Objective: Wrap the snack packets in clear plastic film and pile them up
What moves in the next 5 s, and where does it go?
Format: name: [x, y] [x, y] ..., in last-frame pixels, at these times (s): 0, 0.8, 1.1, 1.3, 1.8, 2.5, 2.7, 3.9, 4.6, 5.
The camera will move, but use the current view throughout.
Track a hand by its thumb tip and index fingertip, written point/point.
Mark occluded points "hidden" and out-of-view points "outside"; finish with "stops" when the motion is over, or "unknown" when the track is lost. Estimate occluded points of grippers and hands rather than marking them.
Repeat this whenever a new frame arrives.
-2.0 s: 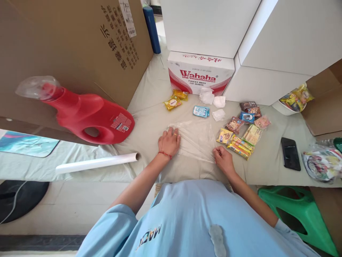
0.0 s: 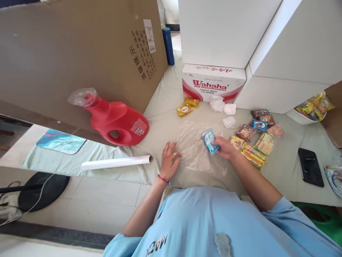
light blue snack packet: [210, 141] [224, 159] [222, 165] [220, 170] [206, 146] [202, 153] [202, 150] stops
clear plastic film sheet: [200, 148] [202, 153] [205, 152] [202, 152] [201, 154] [200, 154] [200, 154] [199, 142] [198, 140] [195, 140]
left hand: [178, 156]/[181, 157] [179, 161]/[186, 157] [187, 157]/[190, 150] [189, 153]/[189, 144] [191, 157]/[187, 143] [184, 155]/[184, 143] [182, 159]/[189, 154] [173, 145]/[173, 141] [179, 137]/[179, 135] [182, 147]/[181, 147]
right hand: [210, 142]/[210, 143] [224, 162]/[223, 161] unknown

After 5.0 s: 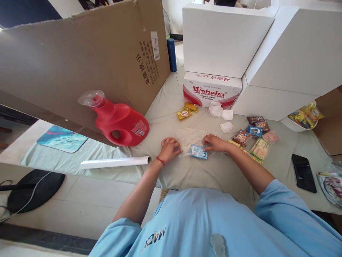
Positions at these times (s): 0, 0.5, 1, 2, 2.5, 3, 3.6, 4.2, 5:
light blue snack packet: [198, 152] [199, 151] [201, 151] [199, 149] [199, 149] [192, 147] [218, 138] [221, 141] [221, 141]
clear plastic film sheet: [193, 143] [193, 143] [196, 142] [202, 147] [204, 151] [192, 147] [218, 138] [221, 141] [221, 141]
clear plastic film sheet: [227, 127] [227, 127] [227, 127] [227, 127] [227, 127] [227, 127] [227, 127] [228, 123] [209, 154]
left hand: [181, 150]/[180, 150] [197, 157]/[201, 153] [197, 155]/[202, 152] [197, 151]/[198, 151] [201, 160]/[205, 154] [193, 171]/[197, 162] [178, 168]/[181, 167] [176, 165]/[179, 164] [197, 155]/[195, 158]
right hand: [204, 151]/[204, 146] [205, 148]/[203, 148] [202, 138]/[202, 136] [203, 164]/[197, 158] [213, 155]/[214, 153] [189, 150]/[193, 147] [222, 137]/[218, 136] [230, 126]/[228, 126] [217, 154]/[218, 155]

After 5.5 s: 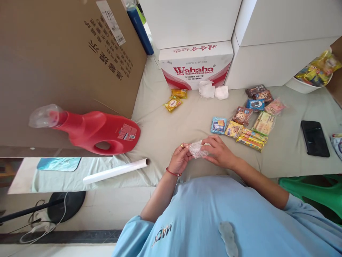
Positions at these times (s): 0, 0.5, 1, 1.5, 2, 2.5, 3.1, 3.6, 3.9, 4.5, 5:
clear plastic film sheet: [197, 149] [195, 143] [194, 142] [195, 144] [190, 142] [197, 143] [198, 145] [192, 143] [190, 136] [186, 137] [193, 135]
left hand: [190, 146]/[187, 150] [197, 149]/[194, 151] [190, 145]/[187, 147] [183, 144]/[177, 142] [200, 148]/[199, 149] [192, 147]/[194, 149] [192, 143]/[192, 149] [180, 139]/[181, 145] [172, 134]/[172, 140] [175, 134]/[177, 140] [169, 133]/[168, 138]
right hand: [204, 158]/[202, 151] [199, 150]/[197, 152] [203, 144]/[202, 145] [208, 143]/[206, 143] [202, 147]/[199, 147] [206, 139]/[207, 142] [204, 140]/[207, 144] [203, 143]/[205, 144] [211, 138]/[214, 139] [192, 143]/[192, 137] [218, 134]/[218, 136]

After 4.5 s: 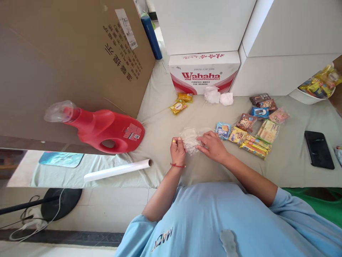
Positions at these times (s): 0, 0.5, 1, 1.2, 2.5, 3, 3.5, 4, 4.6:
clear plastic film sheet: [191, 140] [199, 138] [201, 139] [200, 140] [199, 149] [202, 145] [194, 144] [200, 146] [196, 143]
left hand: [180, 136]/[181, 142] [173, 135]/[172, 140] [176, 135]/[176, 139] [179, 138]/[178, 141] [186, 151]/[187, 138] [182, 138]/[181, 145] [175, 136]/[172, 138] [189, 143]/[187, 133] [189, 147]/[185, 134]
right hand: [197, 146]/[197, 140] [223, 139]/[223, 140] [237, 123]/[234, 122] [205, 125]/[202, 125] [212, 163]/[207, 166] [230, 161]/[224, 162] [204, 150]/[202, 138] [220, 162]/[216, 150] [187, 111]/[182, 108]

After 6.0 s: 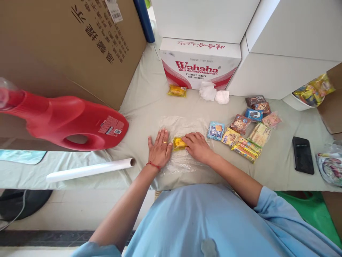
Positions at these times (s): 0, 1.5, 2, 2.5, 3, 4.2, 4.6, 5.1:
clear plastic film sheet: [183, 144] [175, 132] [177, 130] [178, 130] [169, 137] [183, 140] [167, 141] [191, 133]
yellow snack packet: [181, 143] [177, 141] [180, 139] [182, 139] [174, 138] [178, 139] [167, 141] [191, 133]
left hand: [170, 143]/[169, 130] [144, 142]/[143, 139] [172, 144]/[180, 136] [174, 143]/[180, 137] [167, 148]/[174, 147] [181, 153]/[187, 143] [183, 155]/[186, 149] [161, 169]/[163, 166]
right hand: [187, 147]/[181, 139] [199, 130]/[199, 133] [202, 127]/[202, 129] [179, 119]/[179, 116] [182, 147]/[174, 146] [197, 141]/[196, 138] [168, 134]/[171, 133] [196, 132]/[191, 131]

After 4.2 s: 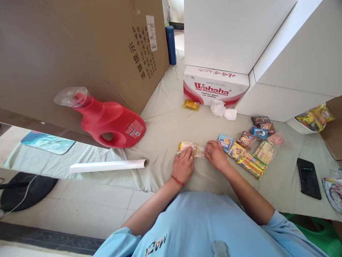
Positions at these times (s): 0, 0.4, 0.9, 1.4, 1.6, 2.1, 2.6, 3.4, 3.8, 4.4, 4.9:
clear plastic film sheet: [192, 149] [178, 148] [201, 143] [230, 128] stops
yellow snack packet: [188, 148] [178, 148] [201, 143] [230, 128] stops
clear plastic film sheet: [230, 114] [230, 114] [230, 114] [230, 114] [227, 112] [228, 112] hidden hidden [228, 108] [204, 123] [203, 120]
left hand: [190, 161]/[196, 152] [191, 163]/[194, 158] [171, 174]/[172, 171] [170, 169]/[171, 162] [170, 169]/[171, 161] [175, 158]/[178, 156] [208, 132]/[209, 132] [200, 126]/[201, 126] [199, 128]/[200, 127] [201, 123]/[197, 122] [198, 124]/[198, 125]
right hand: [206, 151]/[205, 148] [180, 142]/[182, 141] [206, 143]/[202, 141] unknown

